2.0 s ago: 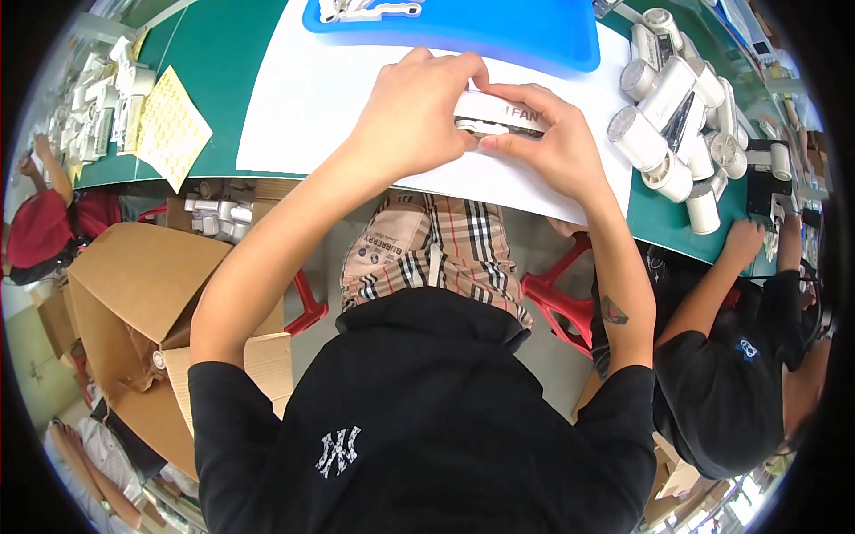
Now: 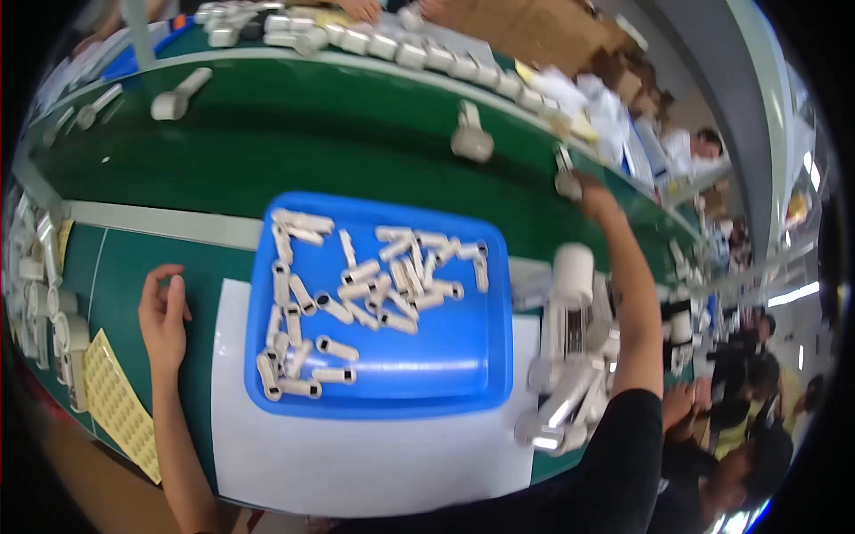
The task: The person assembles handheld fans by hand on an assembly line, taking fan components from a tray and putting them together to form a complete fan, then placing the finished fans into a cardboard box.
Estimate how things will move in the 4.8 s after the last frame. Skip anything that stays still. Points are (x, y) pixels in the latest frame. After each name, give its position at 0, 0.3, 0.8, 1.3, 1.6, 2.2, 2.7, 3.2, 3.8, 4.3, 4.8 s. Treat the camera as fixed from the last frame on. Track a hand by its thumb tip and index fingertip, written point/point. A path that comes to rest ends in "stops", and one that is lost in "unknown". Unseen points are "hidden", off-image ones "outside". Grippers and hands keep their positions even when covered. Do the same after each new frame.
white handheld fan: (566, 176) (573, 198) (573, 198) (573, 198) (573, 198) (573, 198) (573, 198) (573, 198) hidden hidden hidden
white handheld fan: (554, 407) (554, 407) (532, 454) (414, 461) (415, 455) outside (417, 459) (414, 447) (407, 461) (405, 457) (402, 451)
small white button panel: hidden hidden hidden hidden (406, 304) outside (435, 439) (424, 438) (420, 462) (412, 460) (408, 455)
left hand: (178, 281)/(181, 275) (173, 256)/(177, 248) (353, 506)/(307, 448) (407, 484)/(397, 441) (406, 475)/(378, 420) outside (408, 474)/(411, 442) (403, 449)/(408, 431) (405, 461)/(407, 450) (412, 459)/(404, 441) (396, 456)/(389, 422)
right hand: (572, 197)/(567, 169) (599, 312)/(591, 296) (558, 426)/(576, 401) (406, 334)/(410, 311) (417, 309)/(416, 297) outside (446, 443)/(440, 434) (440, 444)/(432, 436) (428, 468)/(419, 440) (420, 468)/(417, 437) (417, 467)/(413, 435)

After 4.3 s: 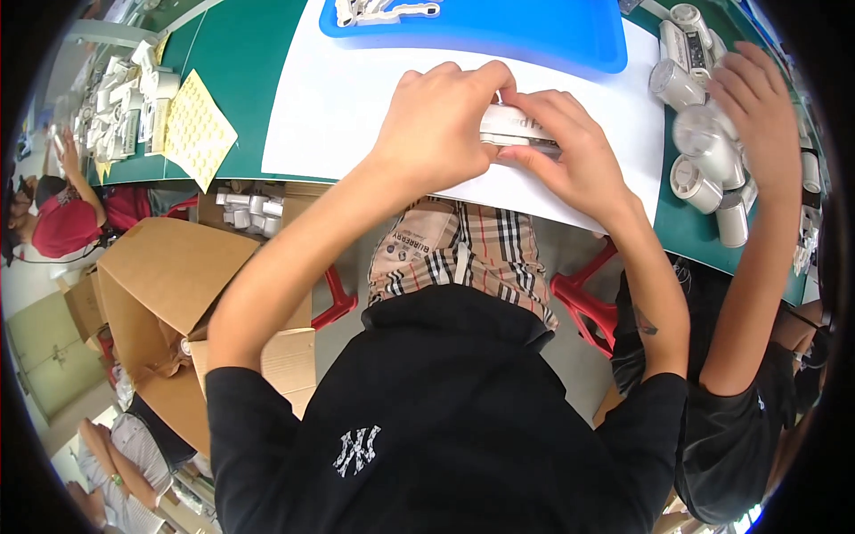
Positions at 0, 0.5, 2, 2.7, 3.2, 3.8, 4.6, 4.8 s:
white handheld fan: (492, 124) (490, 120) (481, 113) (525, 90) (536, 126) (544, 121) (543, 118) (557, 126)
small white button panel: (502, 139) (498, 134) (496, 119) (521, 103) (537, 139) (538, 136) (540, 131) (572, 135)
left hand: (503, 146)/(494, 102) (483, 136)/(481, 90) (479, 141)/(478, 90) (531, 112)/(504, 73) (513, 138)/(520, 86) (518, 123)/(518, 79) (510, 133)/(513, 69) (529, 126)/(533, 35)
right hand: (510, 155)/(510, 101) (506, 144)/(506, 98) (530, 133)/(524, 76) (533, 139)/(537, 53) (542, 145)/(540, 99) (552, 140)/(555, 94) (561, 144)/(559, 97) (600, 126)/(570, 105)

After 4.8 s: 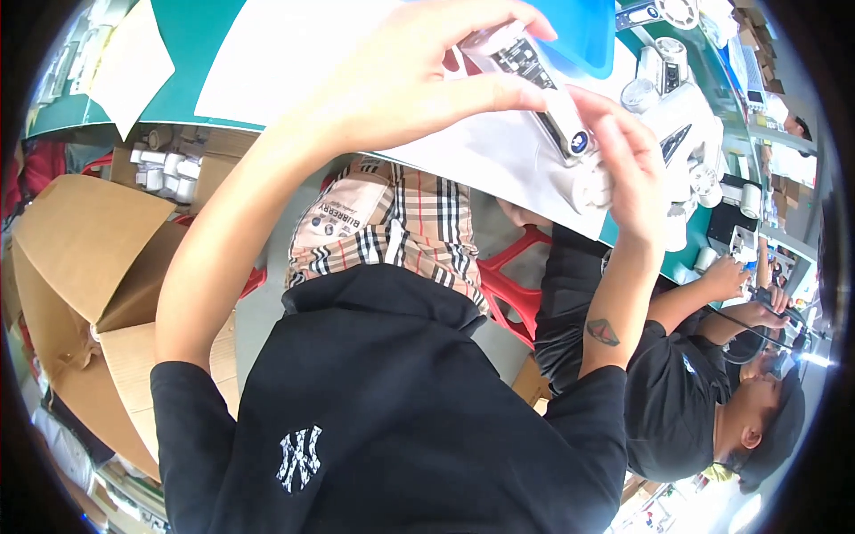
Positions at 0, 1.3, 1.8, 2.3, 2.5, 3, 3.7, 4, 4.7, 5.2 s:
white handheld fan: (558, 113) (543, 105) (571, 178) (612, 242) (608, 244) (598, 243) (569, 233) (583, 166) outside hidden
small white button panel: (568, 125) (491, 134) (534, 235) (570, 303) (567, 302) (565, 304) (554, 299) (572, 247) hidden hidden
left hand: (543, 106)/(567, 23) (543, 158)/(568, 80) (537, 178)/(603, 136) (519, 234)/(591, 225) (511, 236)/(582, 220) (511, 232)/(578, 218) (502, 247)/(568, 205) (485, 268)/(576, 99) outside unknown
right hand: (593, 123)/(558, 96) (522, 147)/(552, 31) (553, 232)/(575, 80) (568, 290)/(500, 162) (572, 291)/(504, 166) (571, 290)/(498, 171) (566, 284)/(485, 167) (576, 242)/(493, 66) unknown

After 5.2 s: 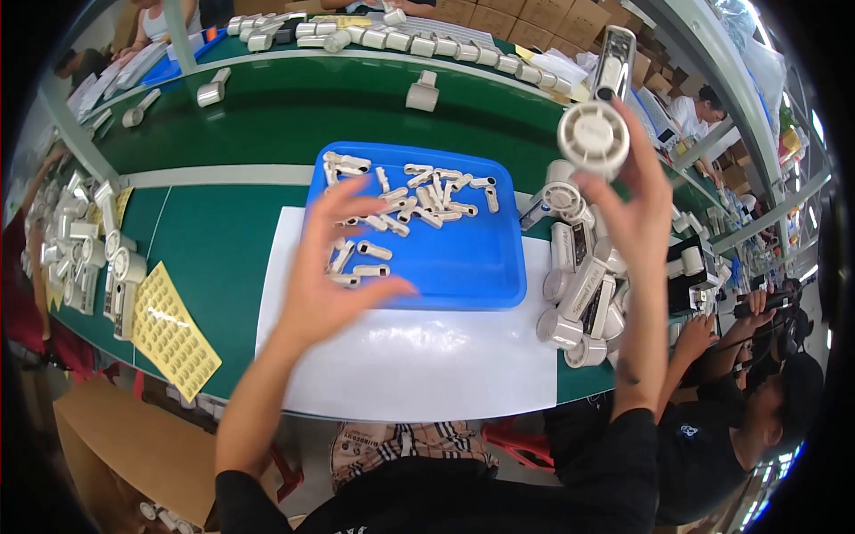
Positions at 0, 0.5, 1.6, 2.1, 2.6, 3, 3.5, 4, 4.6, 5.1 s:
white handheld fan: (601, 113) (543, 128) (579, 196) stops
white handheld fan: (573, 300) (573, 300) (482, 321) (419, 332) (421, 334) (418, 336) (411, 342) (407, 336) (414, 335) (424, 332)
small white button panel: hidden hidden hidden (424, 213) (434, 246) (447, 264) (487, 324) (501, 329) (448, 348) (444, 345)
left hand: (409, 286)/(364, 184) (257, 236)/(250, 232) (464, 393)/(469, 327) (409, 376)/(409, 324) (417, 367)/(406, 317) (424, 371)/(388, 331) (407, 373)/(392, 328) (398, 382)/(387, 336) (418, 377)/(422, 335) (425, 364)/(429, 337)
right hand: (572, 177)/(612, 104) (547, 154)/(540, 123) (566, 368)/(572, 331) (423, 220)/(424, 204) (449, 245)/(440, 238) (461, 272)/(454, 259) (501, 331)/(490, 318) (504, 337)/(500, 321) (460, 353)/(455, 339) (456, 356)/(448, 341)

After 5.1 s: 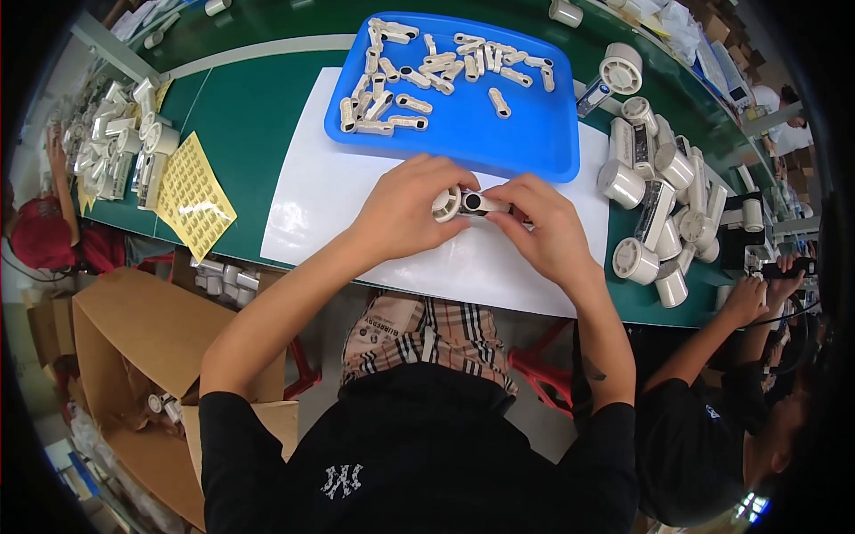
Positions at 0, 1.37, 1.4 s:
white handheld fan: (468, 203) (463, 231) (464, 230)
small white button panel: (485, 203) (472, 245) (472, 244)
left hand: (461, 224)/(469, 189) (453, 243)/(469, 208) (454, 242)/(469, 207)
right hand: (497, 218)/(490, 198) (474, 257)/(480, 209) (474, 256)/(481, 208)

